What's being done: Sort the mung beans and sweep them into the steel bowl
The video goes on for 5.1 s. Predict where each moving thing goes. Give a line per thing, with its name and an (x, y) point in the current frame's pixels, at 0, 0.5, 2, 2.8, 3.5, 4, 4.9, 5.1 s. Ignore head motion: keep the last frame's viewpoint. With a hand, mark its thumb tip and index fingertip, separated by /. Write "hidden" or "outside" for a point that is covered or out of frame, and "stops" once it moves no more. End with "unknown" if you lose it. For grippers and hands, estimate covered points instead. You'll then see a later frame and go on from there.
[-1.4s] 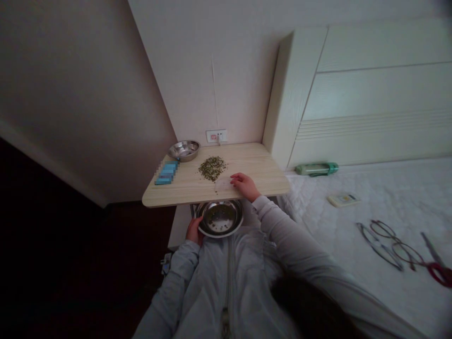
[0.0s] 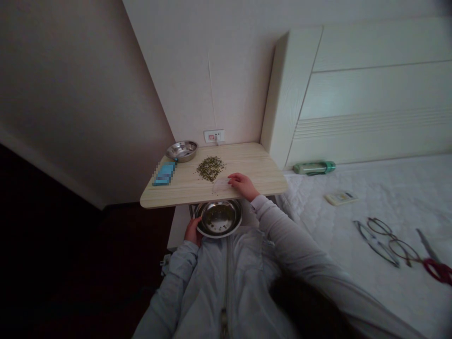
clear round plastic lid: (220, 185) (220, 186) (219, 186) (218, 188) (217, 192) (232, 173) (224, 178) (224, 178)
right hand: (231, 182)/(228, 179) (229, 184)/(227, 181) (229, 184)/(226, 181) (228, 185)/(225, 182) (227, 190)/(224, 187) (240, 173)/(239, 170) (233, 177)/(232, 174) (234, 177)/(233, 174)

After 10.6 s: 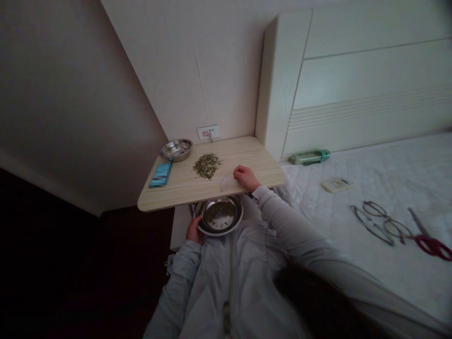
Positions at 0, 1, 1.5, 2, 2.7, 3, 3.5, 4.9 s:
clear round plastic lid: (228, 183) (211, 190) (224, 177) (227, 164) (213, 168) (212, 168) (213, 170) (212, 173)
right hand: (236, 175)/(235, 176) (222, 186)/(218, 186) (236, 174)/(230, 175) (237, 163)/(233, 163) (224, 170)/(219, 169) stops

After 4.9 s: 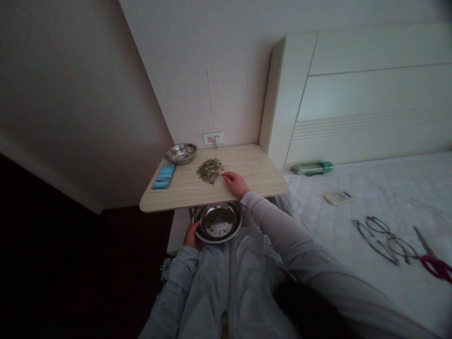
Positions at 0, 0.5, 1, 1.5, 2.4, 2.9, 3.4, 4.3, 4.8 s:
clear round plastic lid: (215, 178) (215, 180) (215, 182) (216, 180) (206, 188) (213, 192) (216, 200) (214, 176) (213, 178)
right hand: (224, 177)/(221, 176) (224, 178)/(221, 177) (224, 179)/(221, 179) (224, 179)/(221, 178) (214, 185)/(210, 185) (221, 189)/(217, 189) (225, 194)/(221, 194) (222, 179)/(219, 175) (224, 180)/(219, 175)

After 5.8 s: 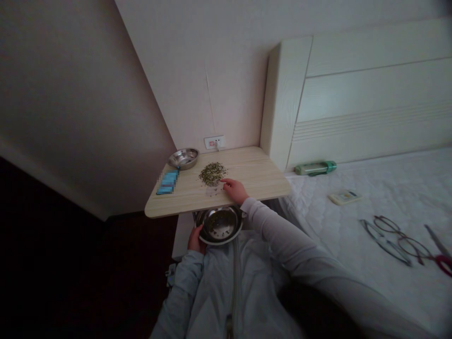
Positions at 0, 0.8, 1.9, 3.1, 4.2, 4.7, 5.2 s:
clear round plastic lid: (215, 188) (215, 194) (217, 192) (222, 185) (233, 191) stops
right hand: (225, 186)/(220, 181) (225, 188)/(219, 185) (225, 186)/(220, 186) (231, 184)/(227, 182) (245, 187)/(240, 187) stops

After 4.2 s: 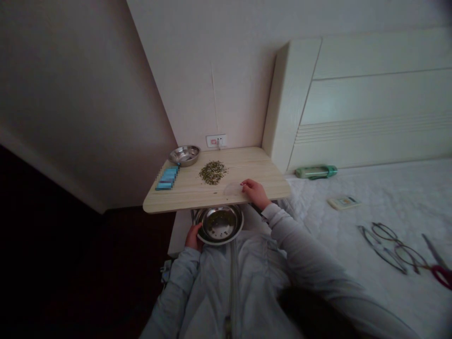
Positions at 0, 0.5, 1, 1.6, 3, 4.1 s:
clear round plastic lid: (233, 190) (232, 192) (231, 192) (226, 198) (219, 187) (220, 190)
right hand: (245, 187)/(240, 187) (244, 188)/(240, 187) (242, 190)/(239, 189) (238, 194)/(234, 194) (230, 184)/(226, 185) (231, 185)/(226, 185)

